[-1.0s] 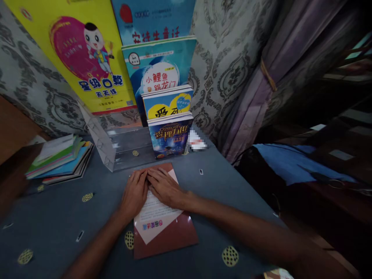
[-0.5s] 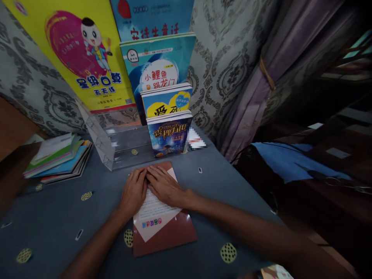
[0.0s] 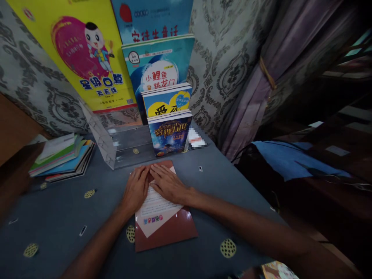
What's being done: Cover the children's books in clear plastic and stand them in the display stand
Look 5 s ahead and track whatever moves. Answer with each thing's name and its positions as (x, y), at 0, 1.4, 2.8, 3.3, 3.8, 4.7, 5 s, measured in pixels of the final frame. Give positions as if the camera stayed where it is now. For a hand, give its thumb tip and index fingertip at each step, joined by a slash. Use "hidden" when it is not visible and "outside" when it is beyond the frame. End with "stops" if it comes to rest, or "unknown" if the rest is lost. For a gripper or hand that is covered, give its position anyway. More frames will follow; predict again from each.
red-brown children's puzzle book in clear plastic: (162, 207) (147, 209) (150, 201) (149, 202) stops
left hand: (146, 178)/(150, 168) (168, 184)/(167, 180) (178, 187)/(176, 183) stops
right hand: (151, 184)/(148, 170) (183, 182)/(175, 180) (184, 181)/(177, 178) (182, 181)/(175, 173) stops

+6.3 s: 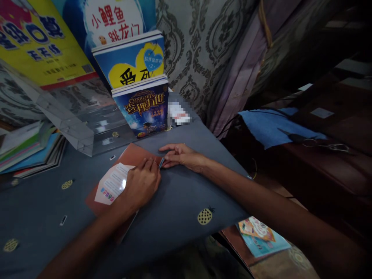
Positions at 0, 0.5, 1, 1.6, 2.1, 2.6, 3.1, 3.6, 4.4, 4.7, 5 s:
red-brown children's puzzle book in clear plastic: (125, 187) (125, 187) (125, 188) (138, 189) (140, 188) (139, 189) (140, 188) (140, 190) (139, 188) (138, 188) (135, 185)
left hand: (157, 168)/(156, 167) (156, 169)/(156, 167) (157, 168)/(156, 167) (154, 167)/(158, 161) (156, 166)/(165, 153) (157, 166)/(166, 153) (157, 166)/(165, 154) (155, 166)/(162, 153) (136, 160)/(141, 150) (154, 165)/(158, 154) (146, 160)/(146, 150)
right hand: (162, 158)/(158, 151) (163, 159)/(158, 151) (161, 158)/(158, 152) (162, 151)/(159, 145) (171, 152)/(162, 150) (173, 158)/(162, 155) (173, 158)/(163, 155) (172, 160)/(160, 157) (171, 160)/(160, 157) (171, 163)/(157, 157) (161, 157)/(145, 151)

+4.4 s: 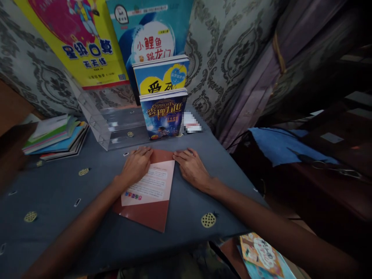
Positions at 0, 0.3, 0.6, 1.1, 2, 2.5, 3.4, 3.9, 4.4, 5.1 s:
red-brown children's puzzle book in clear plastic: (148, 184) (147, 184) (144, 181) (144, 176) (143, 178) (145, 182) (143, 187) stops
left hand: (148, 158)/(153, 151) (164, 165)/(169, 156) (157, 159)/(158, 150) (158, 163)/(163, 155) (166, 211)/(172, 192) (170, 210)/(170, 203) (168, 211)/(169, 203) stops
right hand: (181, 163)/(170, 159) (179, 166)/(167, 159) (171, 159)/(156, 152) (166, 156)/(154, 148) (169, 170)/(157, 164) (180, 204)/(164, 201) (173, 207)/(164, 204) stops

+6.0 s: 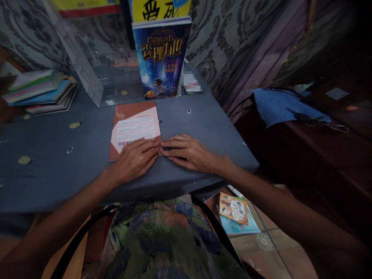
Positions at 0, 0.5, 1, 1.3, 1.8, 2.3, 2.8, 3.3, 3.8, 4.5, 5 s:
left hand: (158, 154)/(162, 150) (159, 161)/(163, 156) (158, 166)/(162, 163) (159, 169)/(162, 165) (136, 169)/(139, 170) (112, 171)/(117, 170) (110, 172)/(115, 170) (110, 167)/(116, 167) (110, 146)/(118, 140) (120, 112)/(125, 106) (121, 113)/(125, 105)
right hand: (169, 159)/(159, 156) (170, 162)/(162, 158) (170, 162)/(159, 158) (170, 164)/(158, 160) (170, 162)/(158, 160) (166, 162)/(156, 159) (109, 196)/(106, 158) (155, 180)/(149, 147) (161, 177)/(149, 150) (154, 161)/(148, 144) (142, 116)/(143, 102)

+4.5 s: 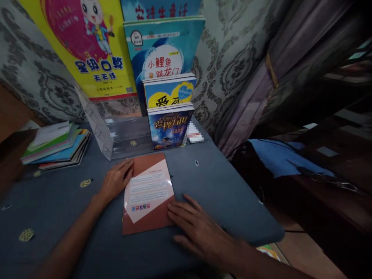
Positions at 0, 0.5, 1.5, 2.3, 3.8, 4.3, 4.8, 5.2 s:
red-brown children's puzzle book in clear plastic: (148, 191) (150, 192) (149, 192) (150, 194) (157, 213) (145, 175) (142, 162) (141, 160)
left hand: (131, 170)/(134, 162) (131, 170)/(135, 161) (134, 177)/(135, 159) (140, 226)/(142, 199) unknown
right hand: (172, 239)/(162, 213) (153, 174)/(152, 157) (164, 223)/(160, 184) (164, 228)/(161, 188) (187, 248)/(168, 242) (175, 163)/(167, 178) (163, 150)/(150, 156) (156, 171)/(152, 165)

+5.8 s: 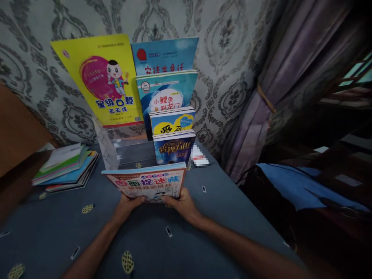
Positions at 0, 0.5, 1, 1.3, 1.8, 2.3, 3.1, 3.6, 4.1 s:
red-brown children's puzzle book in clear plastic: (149, 184) (152, 186) (152, 189) (153, 187) (156, 182) (157, 180) (153, 182) (152, 188) (148, 204)
left hand: (145, 195)/(143, 182) (139, 198)/(146, 180) (139, 200)/(150, 183) (141, 199)/(150, 184) (146, 196)/(151, 184) (147, 195)/(150, 180) (133, 184)/(139, 178) (132, 199)/(137, 193) (118, 211)/(129, 200)
right hand: (160, 198)/(157, 193) (160, 202)/(155, 195) (160, 202)/(155, 198) (159, 199)/(156, 194) (161, 194)/(159, 190) (161, 192)/(159, 188) (165, 189)/(158, 196) (165, 189)/(160, 186) (172, 196)/(164, 196)

